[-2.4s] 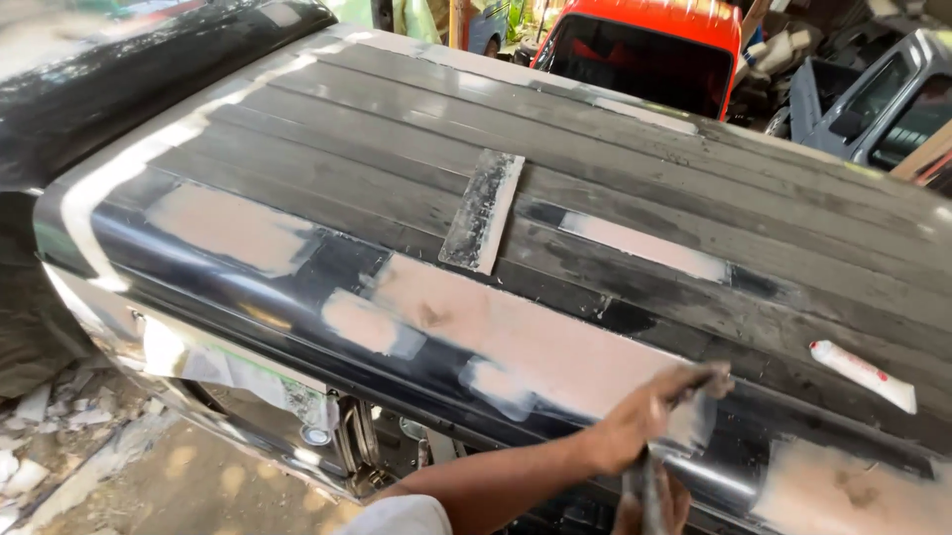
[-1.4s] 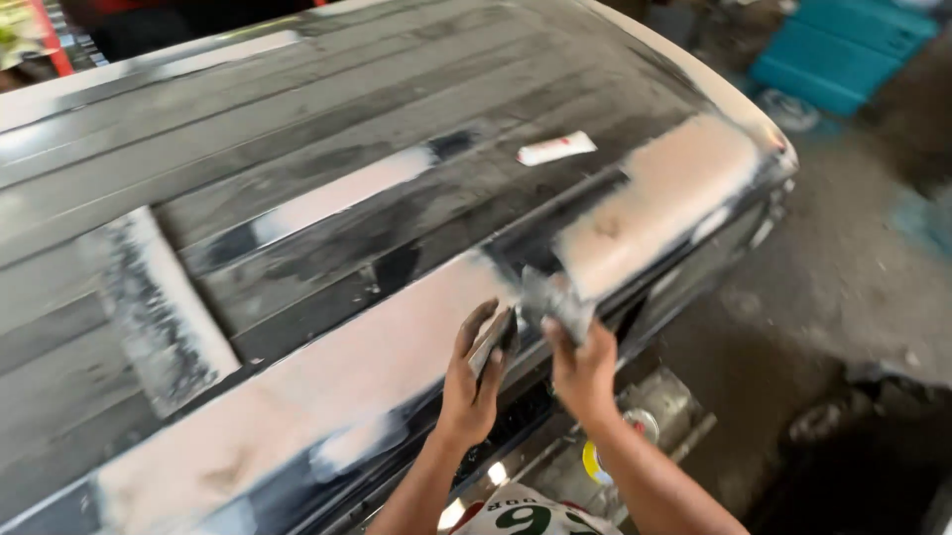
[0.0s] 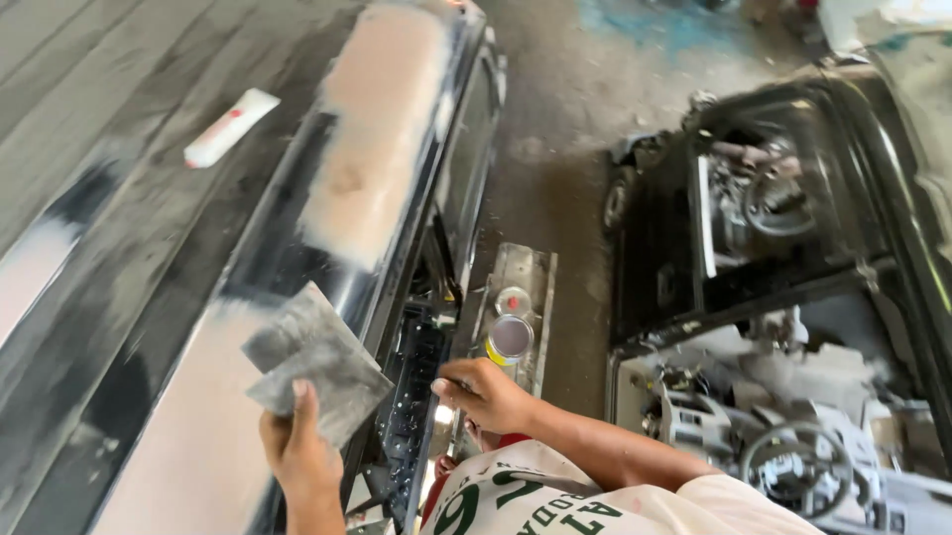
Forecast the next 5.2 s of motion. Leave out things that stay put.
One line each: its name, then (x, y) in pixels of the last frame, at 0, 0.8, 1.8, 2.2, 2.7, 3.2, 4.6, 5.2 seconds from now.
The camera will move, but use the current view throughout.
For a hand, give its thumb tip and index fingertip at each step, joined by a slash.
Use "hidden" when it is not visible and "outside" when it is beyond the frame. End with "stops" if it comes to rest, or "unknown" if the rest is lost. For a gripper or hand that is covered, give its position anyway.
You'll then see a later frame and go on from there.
metal putty spreader: (292, 327) (467, 305) (503, 230) (507, 230) (484, 281) (502, 294) (419, 361) (438, 353)
metal putty spreader: (327, 386) (470, 361) (524, 309) (528, 279) (519, 292) (523, 315) (452, 389) (466, 383)
left hand: (360, 380)/(368, 359) (459, 342)/(459, 343) (468, 237)/(501, 191) (500, 262)/(496, 216) (505, 299)/(474, 257) (515, 305)/(499, 288) (400, 360)/(408, 340) (418, 352)/(433, 335)
right hand: (436, 391)/(439, 399) (519, 418)/(513, 393) (546, 313)/(513, 279) (537, 303)/(518, 257) (537, 287)/(509, 270) (522, 316)/(509, 295) (461, 391)/(441, 387) (468, 380)/(455, 383)

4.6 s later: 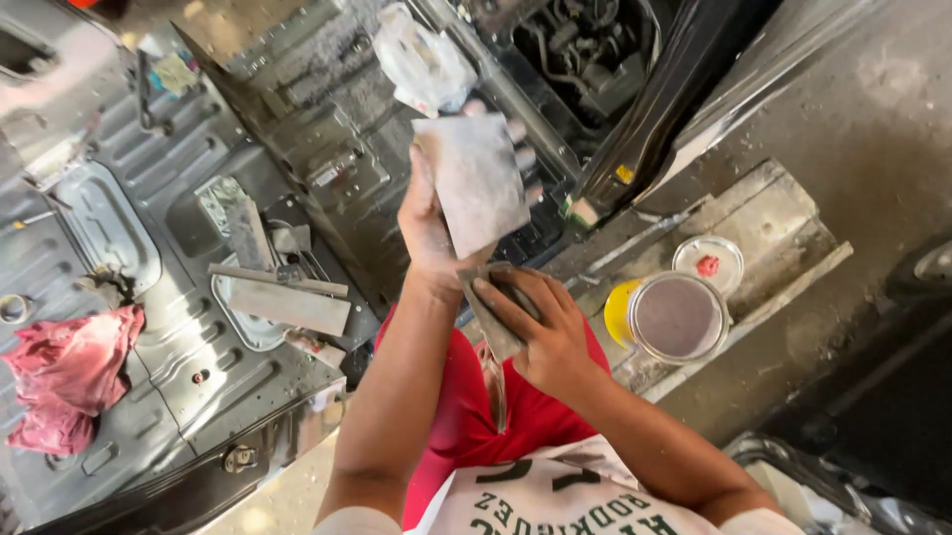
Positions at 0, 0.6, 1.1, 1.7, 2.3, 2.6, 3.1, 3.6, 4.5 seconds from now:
metal putty spreader: (473, 181) (533, 212) (472, 203) (485, 190) (491, 210) (503, 188) (494, 223) (506, 238) (494, 260)
metal putty spreader: (495, 312) (538, 326) (501, 311) (481, 275) (507, 222) (512, 234) (551, 186) (529, 121) (480, 191)
left hand: (423, 136)/(485, 108) (493, 173)/(554, 166) (411, 194)/(482, 144) (419, 210)/(502, 160) (468, 178)/(535, 178) (469, 177)/(529, 155) (472, 179)/(522, 193) (496, 190)/(552, 204) (503, 192)/(537, 200)
right hand: (508, 337)/(474, 286) (549, 323)/(513, 302) (499, 307)/(474, 283) (501, 264)/(459, 240) (513, 220)/(490, 182) (511, 244)/(495, 199) (547, 202)/(547, 169) (511, 157)/(573, 47) (483, 227)/(502, 131)

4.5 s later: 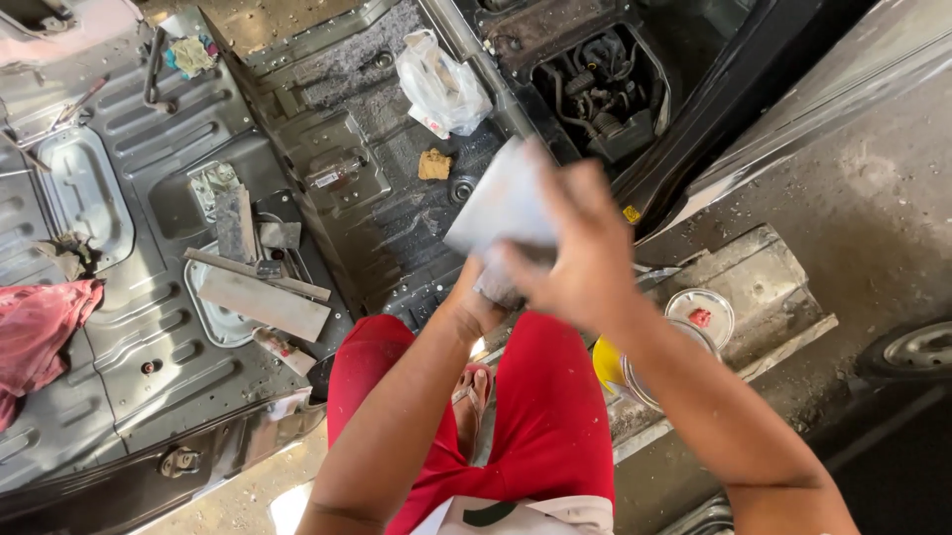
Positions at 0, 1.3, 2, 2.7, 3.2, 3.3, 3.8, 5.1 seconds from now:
metal putty spreader: (500, 282) (512, 280) (520, 274) (514, 283) (525, 273) (535, 273) (511, 288) (501, 284)
metal putty spreader: (504, 205) (543, 204) (544, 183) (528, 209) (558, 194) (575, 176) (526, 227) (555, 236)
left hand: (520, 215)/(551, 227) (526, 236)/(531, 207) (524, 219)/(561, 237) (519, 221)/(558, 233) (519, 223)/(560, 233) (520, 226)/(561, 235) (514, 224)/(556, 229) (506, 220)/(550, 222)
right hand: (500, 244)/(537, 147) (540, 241)/(562, 143) (534, 206)/(588, 126) (525, 231)/(569, 149) (550, 221)/(601, 140) (558, 214)/(610, 131) (526, 258)/(562, 173) (547, 286)/(593, 201)

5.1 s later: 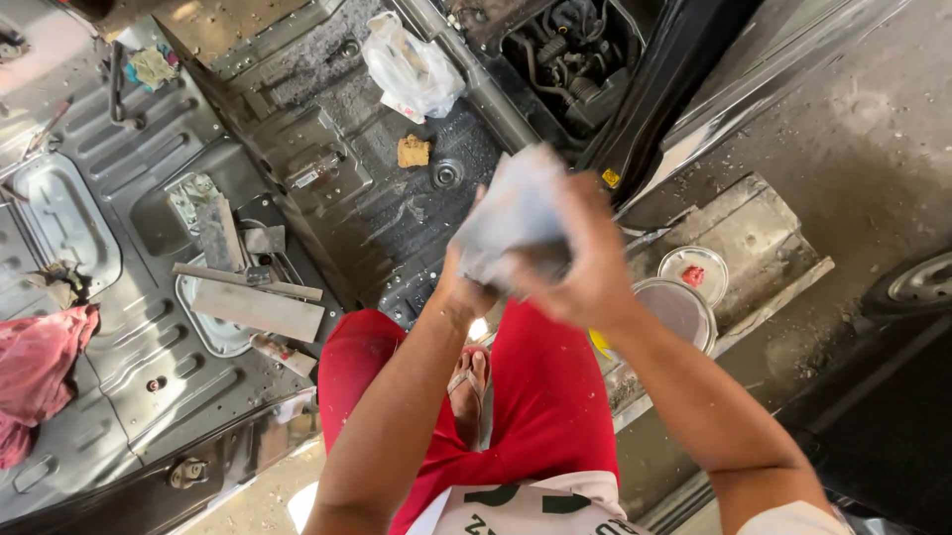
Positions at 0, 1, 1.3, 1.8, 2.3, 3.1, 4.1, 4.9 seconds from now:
metal putty spreader: (479, 267) (515, 254) (510, 224) (524, 234) (491, 274) (496, 307) (424, 288) (431, 230)
metal putty spreader: (513, 211) (588, 134) (608, 190) (623, 176) (520, 183) (533, 180) (459, 192) (384, 134)
left hand: (475, 202)/(522, 199) (507, 223)/(551, 224) (515, 209)/(486, 172) (523, 234)/(504, 194) (496, 214)/(516, 231) (511, 232)/(514, 234) (428, 223)/(426, 229) (366, 180)/(391, 208)
right hand: (513, 264)/(546, 171) (559, 165)/(650, 99) (579, 212)/(643, 143) (620, 185)/(641, 136) (506, 196)/(552, 122) (556, 168)/(560, 133) (535, 194)/(551, 214) (484, 196)/(477, 173)

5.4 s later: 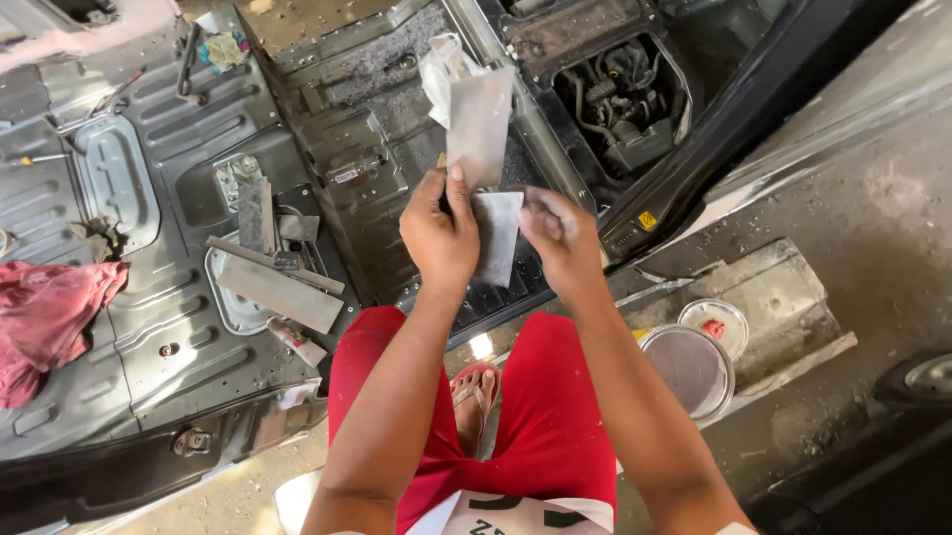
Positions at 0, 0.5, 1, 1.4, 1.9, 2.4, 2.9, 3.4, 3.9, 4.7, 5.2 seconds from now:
metal putty spreader: (497, 238) (465, 218) (496, 257) (485, 321) (469, 337) (496, 281) (464, 271) (519, 283) (606, 136) (597, 160) (479, 308)
metal putty spreader: (479, 128) (434, 115) (501, 152) (541, 238) (505, 252) (494, 187) (477, 161) (548, 165) (549, 208) (499, 238) (470, 210)
left hand: (447, 171)/(459, 201) (415, 144)/(431, 185) (460, 175)/(472, 214) (511, 238)/(492, 275) (478, 254)/(467, 290) (459, 206)/(474, 224) (439, 193)/(461, 203) (518, 205)/(531, 217) (534, 253)/(539, 224) (501, 255)/(518, 228) (431, 196)/(494, 172)
right hand: (523, 211)/(516, 208) (513, 317)/(508, 339) (546, 237)/(550, 198) (566, 154)/(546, 147) (547, 167)/(537, 142) (555, 195)/(548, 184) (518, 274)/(505, 251) (516, 293)/(512, 274) (594, 185)/(613, 159) (593, 177)/(602, 154) (483, 308)/(474, 270)

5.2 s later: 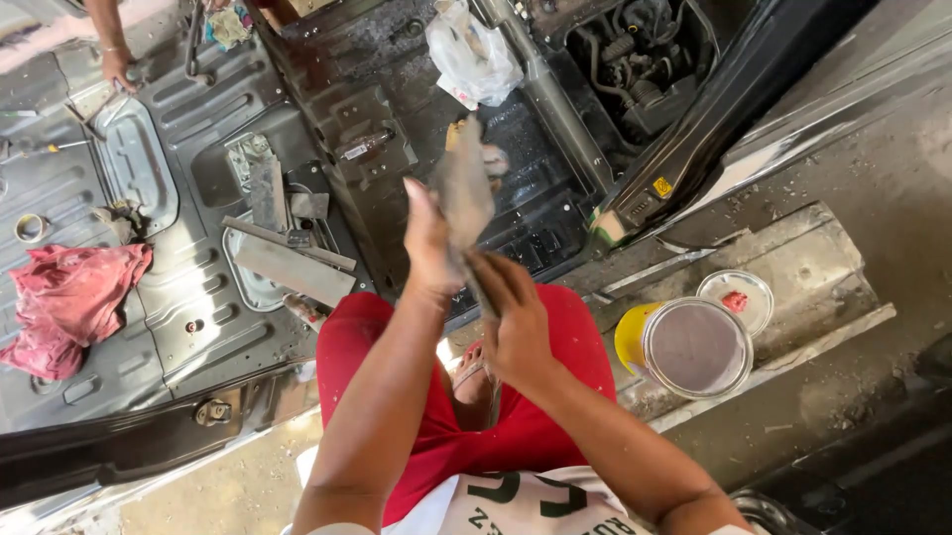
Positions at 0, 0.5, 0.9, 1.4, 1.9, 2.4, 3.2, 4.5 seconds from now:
metal putty spreader: (479, 290) (611, 195) (570, 214) (437, 86) (455, 89) (511, 108) (743, 369) (796, 344)
metal putty spreader: (466, 186) (556, 282) (474, 171) (467, 166) (469, 172) (510, 191) (604, 182) (723, 273)
left hand: (420, 173)/(492, 142) (545, 280)/(570, 262) (470, 153)/(482, 161) (455, 137)/(465, 155) (460, 135)/(465, 151) (521, 163)/(518, 191) (602, 165)/(587, 156) (717, 242)/(745, 222)
right hand: (483, 290)/(474, 250) (620, 184)/(597, 156) (583, 209)/(596, 175) (509, 211)/(509, 229) (548, 199)/(542, 221) (540, 287)/(539, 272) (755, 372)/(755, 365) (806, 392)/(796, 365)

